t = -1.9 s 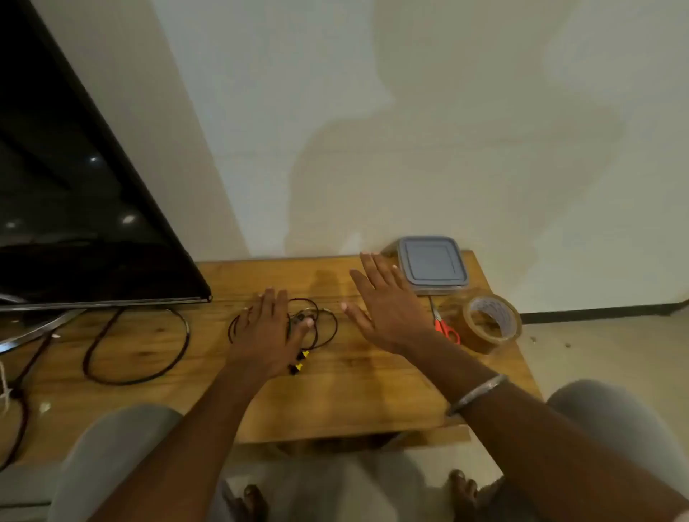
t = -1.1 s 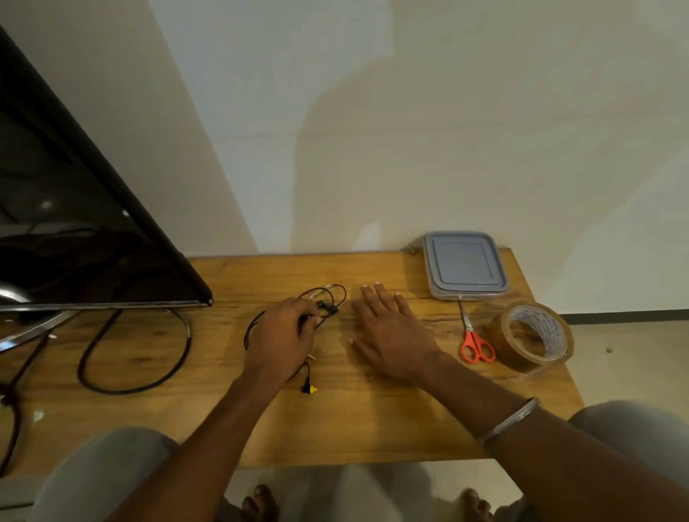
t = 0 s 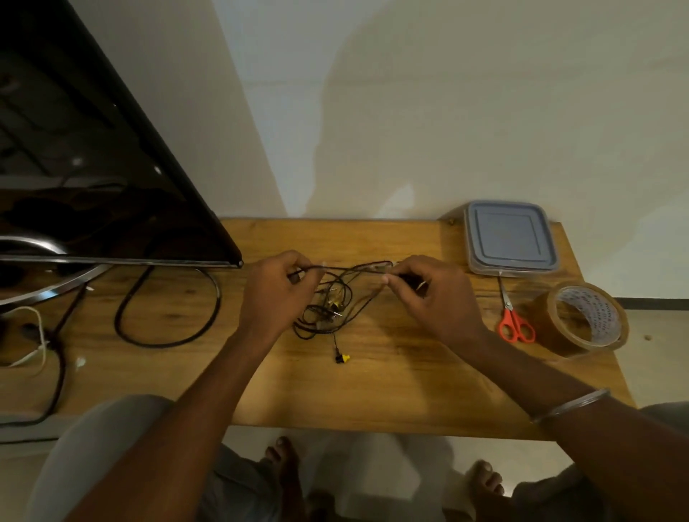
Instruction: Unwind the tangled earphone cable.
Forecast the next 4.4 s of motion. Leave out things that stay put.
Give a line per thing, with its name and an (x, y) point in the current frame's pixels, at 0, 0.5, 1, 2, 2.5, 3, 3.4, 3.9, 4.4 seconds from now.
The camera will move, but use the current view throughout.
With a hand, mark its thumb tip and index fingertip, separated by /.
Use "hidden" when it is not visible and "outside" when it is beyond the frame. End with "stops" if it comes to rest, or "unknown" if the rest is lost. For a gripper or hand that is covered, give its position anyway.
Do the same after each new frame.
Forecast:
black and yellow wired earphones: (336, 296) (354, 297) (352, 287) (349, 292) (359, 287) (359, 287) (346, 286) (342, 295) (362, 295)
left hand: (324, 260)/(317, 275) (351, 269)/(357, 287) (338, 274)/(328, 280) (348, 278)/(356, 257) (339, 291)/(349, 268) (343, 281)/(342, 290) (315, 230)/(337, 234) (298, 217)/(319, 218) (360, 294)/(365, 296)
right hand: (385, 275)/(387, 277) (372, 289)/(374, 243) (417, 241)/(407, 245) (372, 287)/(366, 278) (415, 245)/(408, 249) (443, 220)/(424, 222) (410, 249)/(411, 228) (363, 298)/(357, 299) (402, 242)/(394, 241)

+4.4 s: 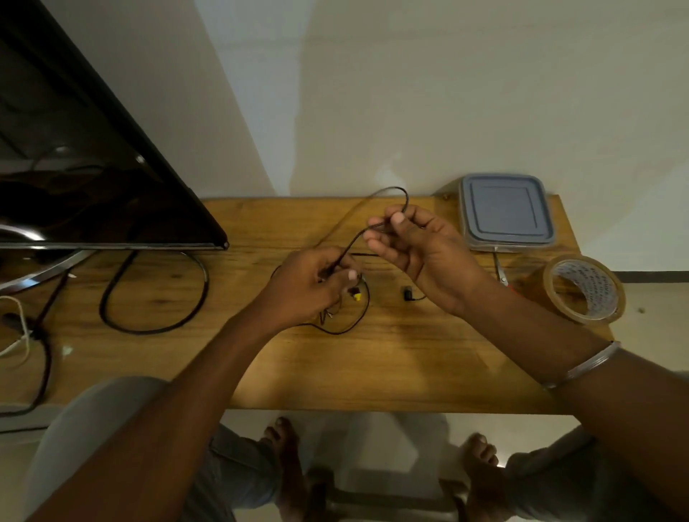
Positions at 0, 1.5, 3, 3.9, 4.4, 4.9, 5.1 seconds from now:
black and yellow wired earphones: (353, 274) (342, 272) (350, 261) (348, 274) stops
left hand: (352, 274)/(357, 276) (295, 195)/(311, 198) (356, 248)/(350, 233) (354, 263)/(359, 254) (344, 244)/(350, 244) (346, 253)/(350, 259) (350, 255)/(357, 259)
right hand: (394, 218)/(385, 216) (366, 250)/(357, 246) (383, 219)/(375, 231) (376, 235)/(364, 232) (365, 253)/(362, 248) (360, 253)/(359, 250) (364, 255)/(360, 256)

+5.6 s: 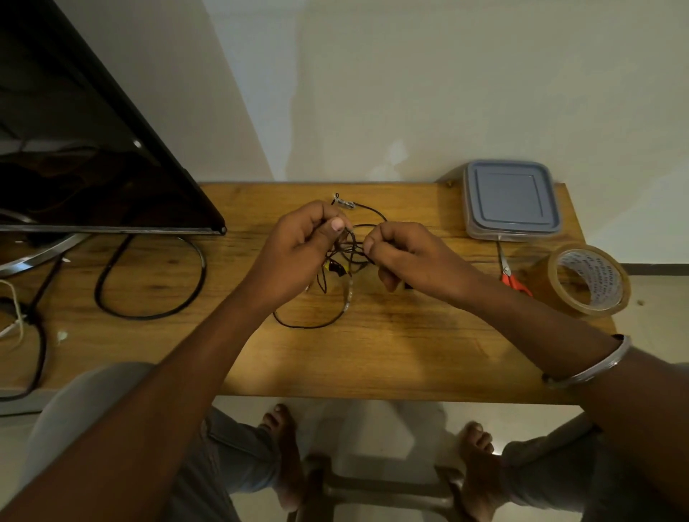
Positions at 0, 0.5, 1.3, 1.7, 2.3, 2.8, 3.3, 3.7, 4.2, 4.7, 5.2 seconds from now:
black and yellow wired earphones: (346, 256) (338, 259) (339, 264) (337, 260) (345, 243) (353, 242) (334, 252) (325, 252) (344, 254) (347, 255) (347, 266)
left hand: (339, 220)/(351, 230) (333, 219)/(342, 227) (344, 232)/(351, 232) (331, 213)/(338, 213) (285, 204)/(272, 205) (265, 171)/(280, 199) (301, 183)/(298, 162) (279, 160)/(278, 145) (246, 187)/(249, 173) (344, 212)/(330, 220) (370, 249)/(381, 224)
right hand: (369, 244)/(366, 257) (361, 250)/(358, 237) (362, 242)/(357, 226) (363, 255)/(357, 248) (418, 211)/(405, 214) (439, 207)/(431, 201) (349, 270)/(332, 234) (338, 280)/(322, 250) (394, 199)/(388, 218) (370, 228)/(371, 225) (363, 242)/(359, 237)

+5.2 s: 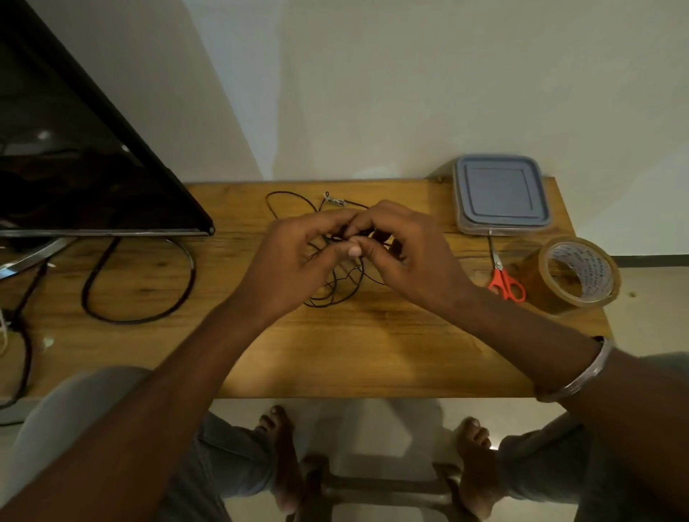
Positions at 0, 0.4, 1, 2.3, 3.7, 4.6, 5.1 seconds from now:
black and yellow wired earphones: (336, 264) (338, 253) (338, 248) (337, 262) (339, 256) (338, 262) (337, 254)
left hand: (359, 246)/(370, 220) (311, 205)/(316, 207) (299, 199)/(306, 191) (341, 225)/(340, 234) (336, 228)/(339, 236) (342, 242)/(340, 248) (333, 214)/(318, 254)
right hand: (352, 239)/(348, 235) (383, 200)/(381, 201) (403, 192)/(398, 190) (353, 232)/(355, 231) (378, 204)/(371, 206) (356, 237)/(345, 227) (371, 209)/(372, 221)

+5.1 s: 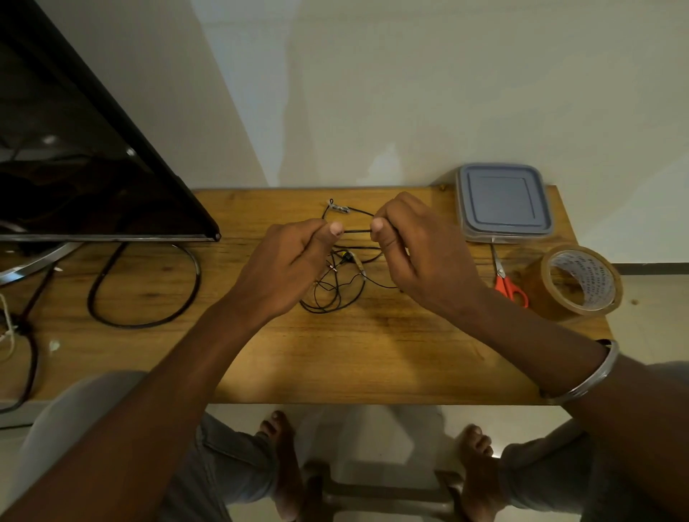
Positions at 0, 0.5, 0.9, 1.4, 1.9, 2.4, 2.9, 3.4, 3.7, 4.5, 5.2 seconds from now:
black and yellow wired earphones: (342, 260) (341, 261) (342, 257) (341, 266) (343, 259) (338, 266) (349, 257) (343, 268) (346, 262) (345, 270) (359, 266)
left hand: (339, 222)/(324, 261) (336, 229)/(344, 239) (322, 217)/(330, 223) (348, 238)/(355, 233) (327, 222)/(317, 212) (350, 236)/(336, 233) (300, 201)/(304, 193) (340, 216)/(343, 207) (309, 201)/(311, 198) (345, 215)/(348, 210) (325, 220)/(327, 213)
right hand: (377, 217)/(378, 228) (357, 245)/(359, 211) (387, 210)/(385, 211) (357, 242)/(356, 223) (383, 210)/(381, 208) (358, 236)/(353, 211) (449, 161)/(442, 157) (358, 238)/(354, 220) (405, 193)/(400, 195) (356, 238)/(352, 226) (455, 154)/(433, 165)

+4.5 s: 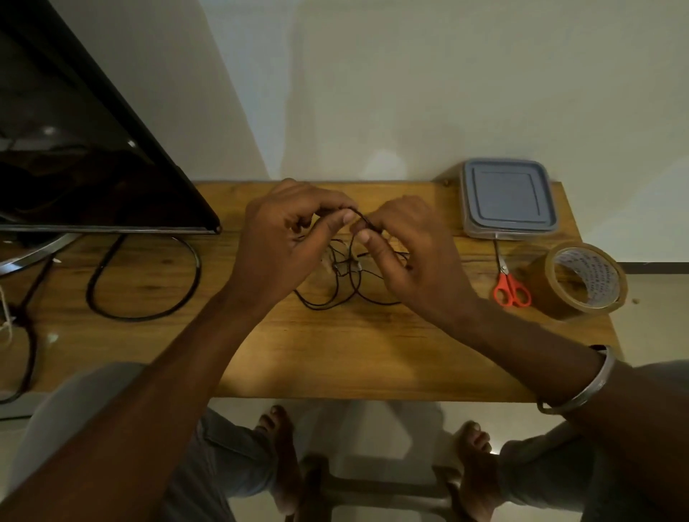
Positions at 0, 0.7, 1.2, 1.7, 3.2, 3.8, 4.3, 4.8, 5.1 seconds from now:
black and yellow wired earphones: (348, 264) (362, 260) (362, 261) (358, 260) (362, 257) (358, 265) (358, 257) (364, 255) (351, 252)
left hand: (348, 208)/(352, 203) (327, 213)/(330, 206) (349, 224)/(351, 190) (333, 210)/(329, 196) (306, 193)/(321, 198) (330, 196)/(344, 196) (321, 200)/(326, 211) (303, 181)/(315, 199) (311, 178)/(326, 186)
right hand: (360, 232)/(356, 220) (462, 146)/(439, 158) (439, 156)/(417, 169) (434, 164)/(413, 177) (468, 171)/(456, 150) (386, 203)/(390, 180) (461, 149)/(438, 157) (493, 148)/(469, 155) (419, 189)/(417, 166)

